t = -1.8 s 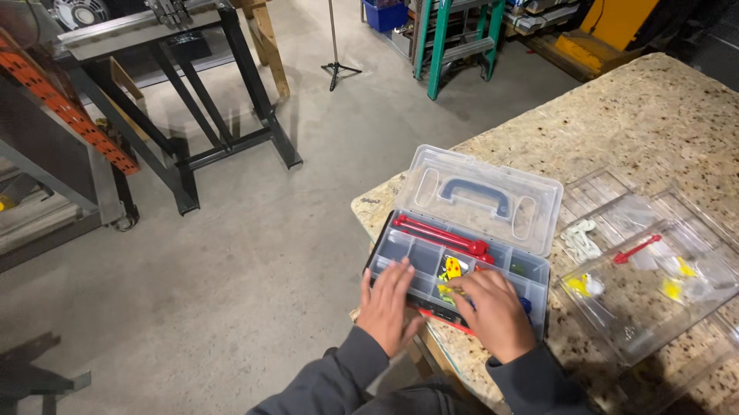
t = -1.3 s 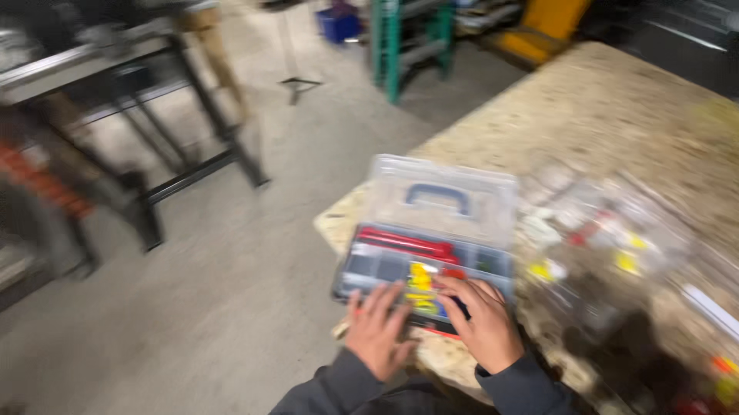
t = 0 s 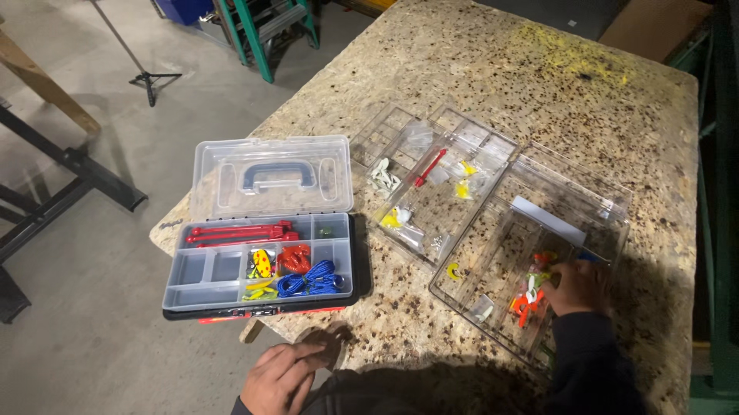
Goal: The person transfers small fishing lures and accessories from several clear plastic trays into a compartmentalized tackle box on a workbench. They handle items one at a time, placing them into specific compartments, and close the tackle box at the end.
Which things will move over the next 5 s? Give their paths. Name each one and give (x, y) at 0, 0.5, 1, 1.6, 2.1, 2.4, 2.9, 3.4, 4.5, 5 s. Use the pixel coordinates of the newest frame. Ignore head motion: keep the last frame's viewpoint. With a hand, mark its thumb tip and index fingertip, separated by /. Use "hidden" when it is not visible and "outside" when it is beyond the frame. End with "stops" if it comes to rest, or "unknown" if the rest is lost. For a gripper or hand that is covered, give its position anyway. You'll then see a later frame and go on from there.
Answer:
yellow curly-tail grub lure: hidden hidden hidden hidden (469, 263) (279, 298) (252, 291) (234, 297) hidden hidden
left hand: (313, 366)/(324, 359) (310, 365)/(322, 359) (310, 366)/(324, 358) (297, 373)/(313, 366) (279, 359)/(292, 346) (220, 355)/(236, 338) (206, 327)/(210, 300) (194, 314)/(200, 302) (271, 343)/(282, 337) (306, 355)/(319, 346)
right hand: (545, 282)/(551, 276) (575, 264)/(574, 262) (568, 270)/(566, 274) (559, 258)/(565, 262) (451, 279)/(445, 265) (269, 302)/(267, 293) (263, 294)/(255, 282) (239, 297)/(224, 279) (484, 295)/(496, 270) (573, 303)/(574, 298)

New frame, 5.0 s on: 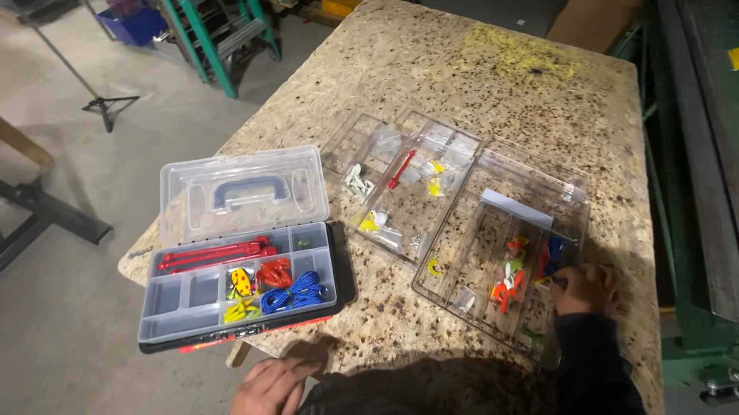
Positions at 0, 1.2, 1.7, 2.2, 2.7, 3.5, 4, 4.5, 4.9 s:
yellow soft grub lure: (544, 280) (230, 317) (209, 319) hidden hidden hidden hidden hidden hidden
dark green soft lure: (533, 338) hidden hidden hidden hidden (377, 251) (294, 238) stops
left hand: (306, 375)/(318, 363) (196, 390)/(214, 366) (208, 373)/(198, 338) (248, 367)/(261, 351) (310, 374)/(324, 359) (260, 393)/(274, 371) (180, 388)/(196, 372) (204, 370)/(220, 362) (258, 374)/(280, 372)
right hand: (556, 286)/(556, 281) (243, 320)/(243, 314) (216, 331)/(209, 324) (452, 296)/(452, 285) (529, 342)/(543, 337) (389, 256)/(395, 245) (307, 237)/(311, 234) (333, 240)/(333, 235) (465, 253)/(463, 248)

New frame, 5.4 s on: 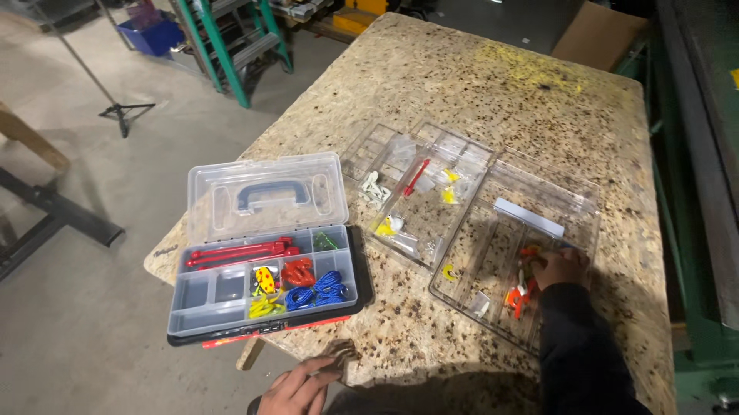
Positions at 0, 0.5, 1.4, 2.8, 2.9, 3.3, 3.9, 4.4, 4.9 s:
light green soft lure: (531, 265) (545, 261) (271, 358) (225, 321) stops
white curly-tail grub lure: (521, 282) (521, 282) (521, 282) (521, 282) (521, 282) (518, 283) (415, 316) (263, 365) (243, 325)
left hand: (324, 380)/(338, 373) (331, 387)/(343, 375) (265, 367)/(267, 347) (289, 370)/(299, 354) (301, 370)/(313, 356) (320, 376)/(330, 363) (309, 380)/(318, 357) (239, 377)/(246, 353) (212, 338)/(220, 324)
right hand: (532, 261)/(538, 256) (547, 253)/(553, 252) (292, 351)/(287, 323) (534, 282)/(536, 280) (534, 284)/(531, 283) (518, 279)/(521, 278) (452, 279)/(448, 274) (280, 360)/(281, 354) (265, 326)/(269, 329)

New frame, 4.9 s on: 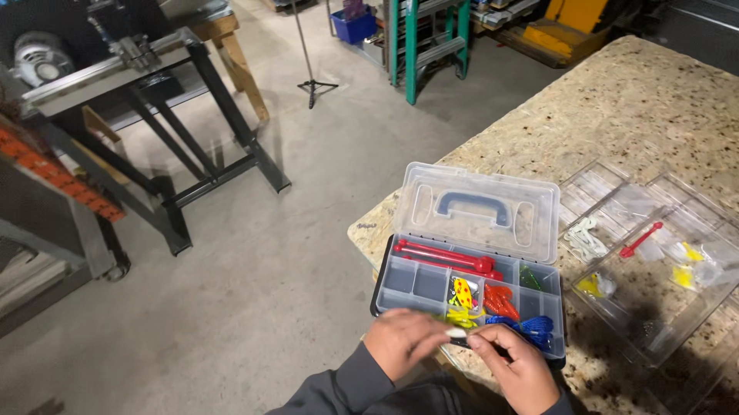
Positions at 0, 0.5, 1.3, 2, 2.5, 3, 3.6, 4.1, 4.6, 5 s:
white curly-tail grub lure: (457, 333) (440, 281) (432, 279) (429, 286) stops
orange curly-tail grub lure: hidden hidden hidden outside outside (508, 373) (412, 296) (402, 265) (396, 279) (395, 276)
orange curly-tail grub lure: hidden hidden hidden outside outside (521, 378) (463, 311) (421, 285) (407, 272) (406, 274)
left hand: (447, 338)/(450, 326) (427, 287)/(435, 276) (440, 303)/(448, 294) (477, 370)/(486, 359) (518, 389)/(526, 377) (506, 389)/(516, 367) (400, 299)/(400, 289) (395, 270)/(395, 266) (380, 253)/(388, 255) (393, 285)/(402, 280)
right hand: (474, 342)/(472, 346) (496, 324)/(492, 324) outside outside outside (523, 381)/(518, 368) (467, 331)/(469, 313) (425, 299)/(426, 294) (415, 280)/(414, 277) (423, 291)/(419, 288)

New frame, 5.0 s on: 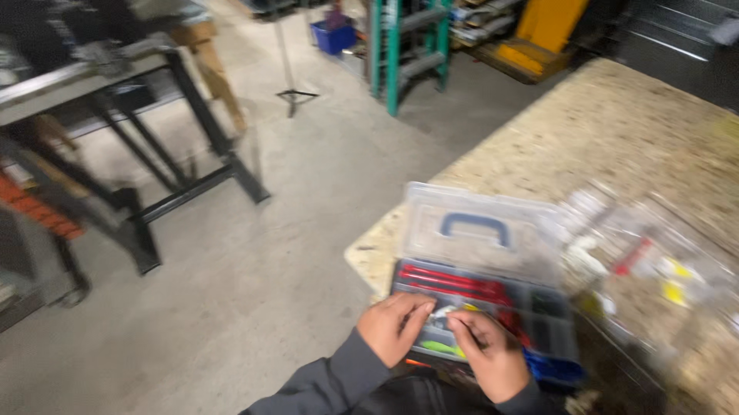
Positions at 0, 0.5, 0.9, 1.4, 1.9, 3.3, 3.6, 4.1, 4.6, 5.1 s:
orange soft grub lure: hidden outside outside outside outside (477, 361) (410, 301) (403, 295) stops
orange soft grub lure: outside outside outside outside outside (484, 354) (458, 314) (421, 294) (410, 299) (410, 299)
left hand: (416, 318)/(423, 311) (539, 398)/(543, 390) outside/(572, 412) outside outside (455, 356)/(458, 346) (406, 316)/(408, 307) (393, 297)/(396, 295) (397, 309)/(400, 302) (442, 351)/(445, 342)
right hand: (442, 320)/(437, 316) (687, 388)/(683, 371) outside outside outside (495, 354)/(488, 339) (465, 327)/(457, 310) (431, 310)/(421, 291) (424, 317)/(416, 295) (530, 328)/(517, 319)

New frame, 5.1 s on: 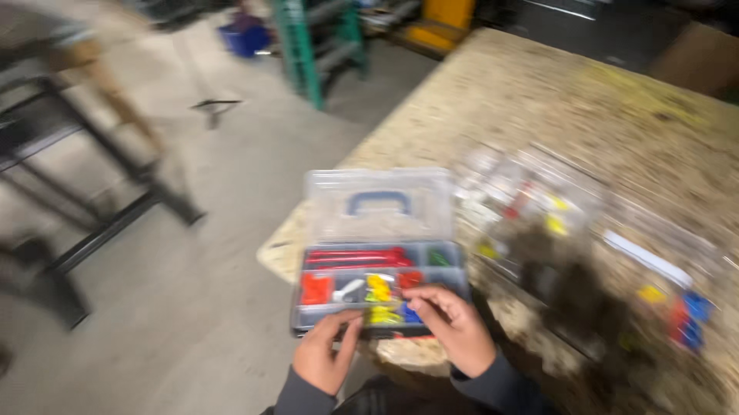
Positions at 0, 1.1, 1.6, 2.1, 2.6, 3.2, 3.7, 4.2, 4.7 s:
translucent purple soft lure: hidden (651, 314) (647, 303) (652, 302) (582, 291) (377, 338) (336, 311) (328, 307) (316, 316)
left hand: (349, 330)/(353, 321) (464, 372)/(463, 359) (467, 372)/(465, 357) (464, 373)/(464, 356) (461, 382)/(462, 349) (355, 350)/(362, 340) (313, 319)/(316, 314) (308, 316)/(311, 317) (295, 318)/(302, 310)
right hand: (425, 288)/(415, 283) (667, 307)/(664, 312) (642, 306)/(639, 301) (684, 291)/(670, 290) (614, 314)/(547, 299) (393, 328)/(384, 311) (357, 314)/(349, 306) (341, 312)/(338, 305) (329, 310)/(326, 304)

